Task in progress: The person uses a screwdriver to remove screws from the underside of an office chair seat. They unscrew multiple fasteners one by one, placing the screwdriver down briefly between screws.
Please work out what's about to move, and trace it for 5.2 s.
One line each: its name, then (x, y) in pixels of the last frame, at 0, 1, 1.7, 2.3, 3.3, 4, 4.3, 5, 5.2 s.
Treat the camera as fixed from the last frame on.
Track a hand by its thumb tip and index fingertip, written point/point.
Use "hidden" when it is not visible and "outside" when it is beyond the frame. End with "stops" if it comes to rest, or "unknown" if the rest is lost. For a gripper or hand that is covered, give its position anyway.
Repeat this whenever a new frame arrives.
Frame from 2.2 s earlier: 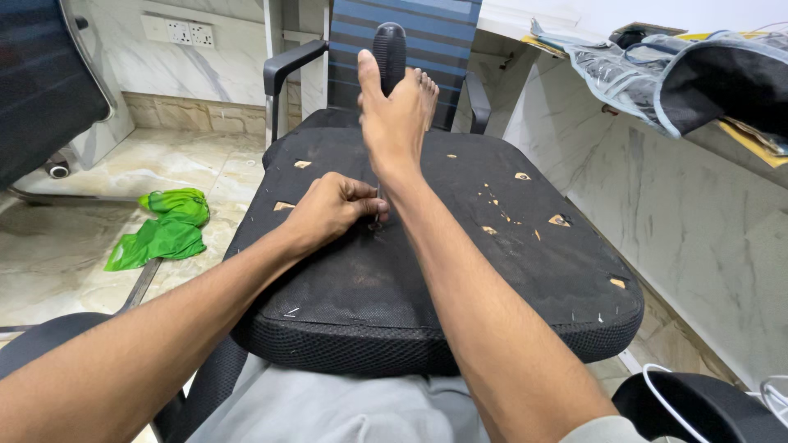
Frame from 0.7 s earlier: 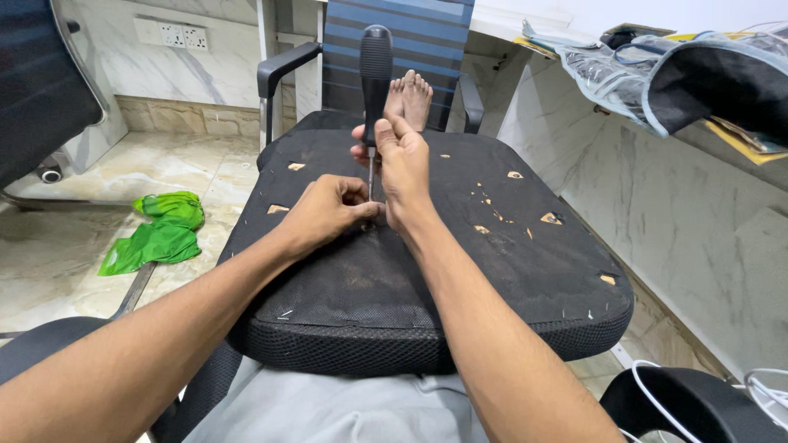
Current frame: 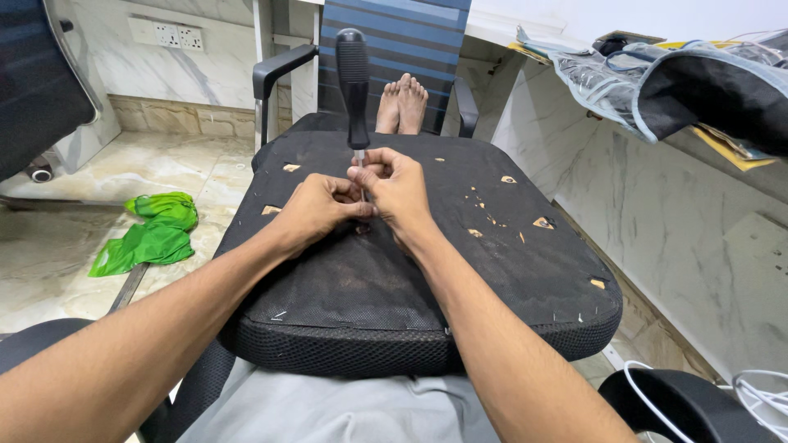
black-handled screwdriver: (357, 126) (370, 122) (372, 123) (366, 120) (390, 118) (391, 124) (385, 124) (378, 123) (373, 122)
left hand: (370, 210)/(366, 212) (372, 209)/(368, 207) (376, 205)/(379, 207) (369, 205)/(374, 202) (366, 222)/(373, 208) (342, 193)/(358, 184) (343, 205)/(363, 195) (360, 230)/(370, 210) (358, 229)/(370, 208)
right hand: (353, 168)/(354, 161) (360, 166)/(361, 161) (371, 164)/(358, 167) (361, 166)/(353, 174) (376, 149)/(369, 152) (374, 155)/(361, 156) (368, 157)/(356, 160) (363, 161)/(355, 164) (361, 164)/(353, 165)

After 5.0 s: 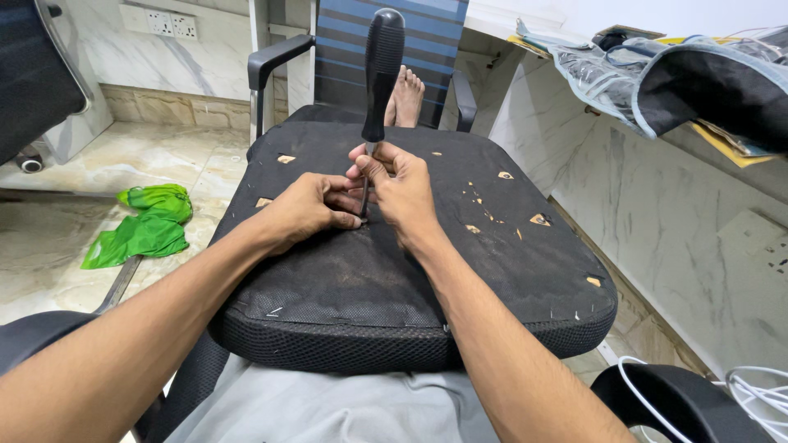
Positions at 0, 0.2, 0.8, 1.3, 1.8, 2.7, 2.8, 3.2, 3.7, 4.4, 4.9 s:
black-handled screwdriver: (376, 116) (370, 115) (379, 116) (361, 113) (357, 111) (377, 112) (365, 110) (373, 110) (363, 109) stops
left hand: (356, 224)/(367, 204) (355, 223)/(367, 203) (354, 222)/(369, 199) (367, 207)/(364, 203) (370, 203)/(372, 201) (366, 194)/(373, 191) (362, 196)/(364, 192) (367, 197)/(373, 186) stops

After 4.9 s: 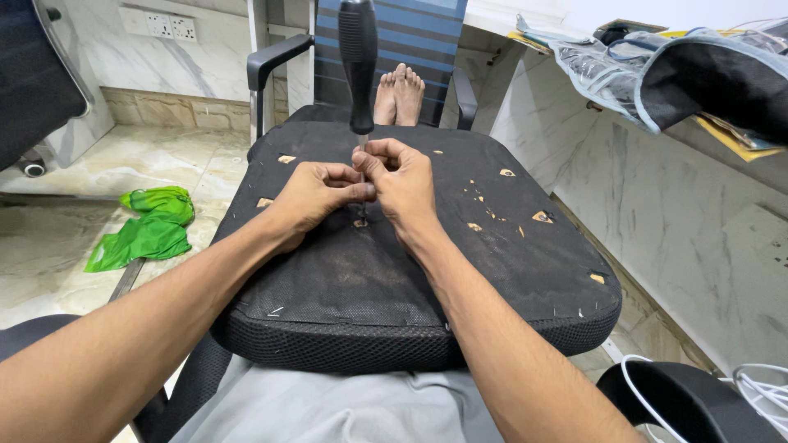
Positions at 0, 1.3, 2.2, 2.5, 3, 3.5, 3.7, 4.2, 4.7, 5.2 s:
black-handled screwdriver: (362, 106) (368, 102) (355, 102) (359, 105) (396, 102) (364, 125) (338, 133) (278, 130) (277, 121) (267, 119)
left hand: (368, 190)/(371, 190) (367, 191)/(369, 187) (368, 193)/(372, 184) (365, 190)/(373, 190) (374, 220)/(383, 212) (256, 175)/(287, 162) (222, 205)/(255, 205) (208, 214)/(222, 207) (227, 191)/(244, 188) (227, 193)/(246, 188)
right hand: (358, 153)/(360, 153) (355, 154)/(353, 154) (355, 154)/(348, 150) (358, 160)/(358, 156) (395, 144)/(384, 147) (362, 153)/(348, 151) (320, 162)/(318, 162) (261, 181)/(260, 179) (259, 166)/(245, 162) (257, 167)/(244, 166)

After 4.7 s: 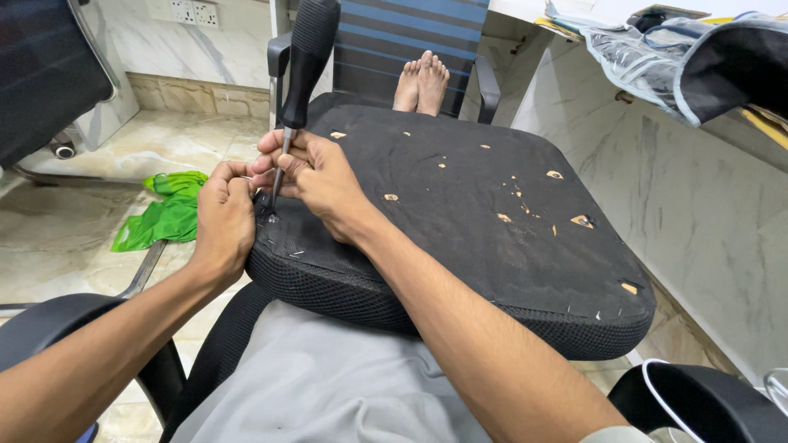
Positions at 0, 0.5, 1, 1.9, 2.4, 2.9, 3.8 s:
black-handled screwdriver: (295, 108) (286, 105) (281, 106) (329, 75) (284, 58) (260, 64) (312, 87)
black office chair seat cushion: (447, 224) (448, 224) (449, 225) (460, 230) stops
left hand: (246, 177)/(262, 174) (245, 179)/(264, 174) (248, 181)/(265, 179) (301, 189)/(307, 198) (292, 192)/(301, 193) (293, 184)/(307, 204) (280, 166)/(301, 176)
right hand: (278, 153)/(263, 149) (275, 154)/(263, 153) (273, 158)/(262, 157) (306, 60)/(300, 63) (254, 33)/(257, 104) (261, 38)/(258, 102) (336, 31)/(294, 82)

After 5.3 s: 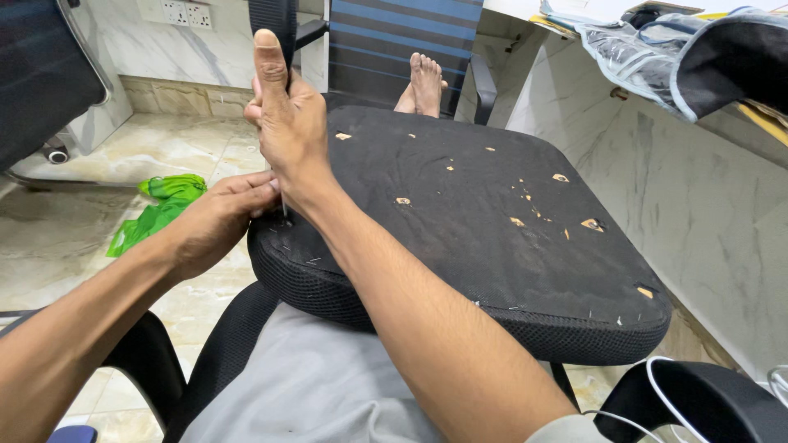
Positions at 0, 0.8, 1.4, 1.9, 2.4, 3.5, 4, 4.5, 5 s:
black-handled screwdriver: (278, 86) (290, 84) (290, 91) (265, 96) (267, 104) (290, 91) (292, 94) (288, 97) (281, 102)
left hand: (273, 187)/(299, 193) (279, 176)/(307, 190) (276, 186)/(302, 201) (278, 190)/(299, 199) (281, 193)/(290, 199) (286, 193)/(310, 196) (291, 195)/(310, 210) (292, 194)/(311, 210) (295, 193)/(302, 219)
right hand: (267, 49)/(257, 101) (278, 46)/(268, 95) (276, 57)/(274, 108) (254, 62)/(265, 125) (269, 61)/(249, 103) (259, 62)/(262, 98) (257, 69)/(263, 115) (250, 76)/(268, 111) (212, 47)/(230, 87)

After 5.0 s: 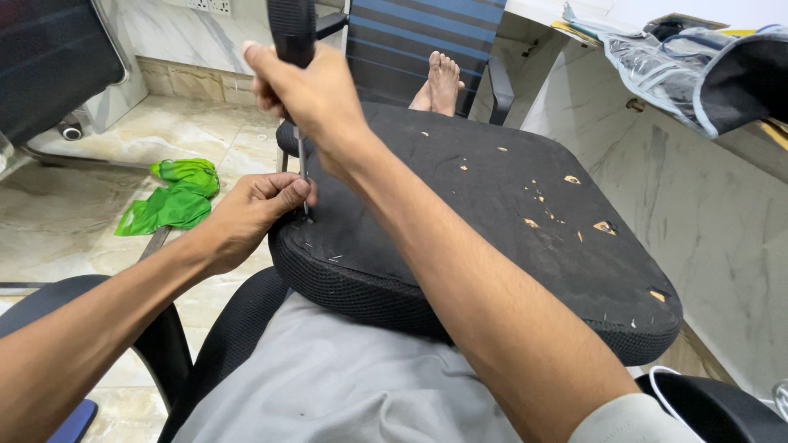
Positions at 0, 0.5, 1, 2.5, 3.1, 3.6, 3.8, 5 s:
black-handled screwdriver: (298, 92) (322, 90) (325, 90) (287, 100) (307, 97) (307, 97) (300, 101) (320, 96)
left hand: (305, 184)/(311, 210) (312, 194)/(317, 217) (308, 175)/(333, 201) (289, 156)/(328, 202) (279, 134)/(331, 186) (279, 138)/(328, 191) (276, 137)/(318, 191) (277, 132)/(333, 189)
right hand: (234, 34)/(248, 75) outside/(292, 48) (296, 16)/(308, 58) (224, 29)/(273, 64) outside/(293, 47) (252, 2)/(277, 54) (238, 2)/(253, 37) (283, 2)/(296, 50)

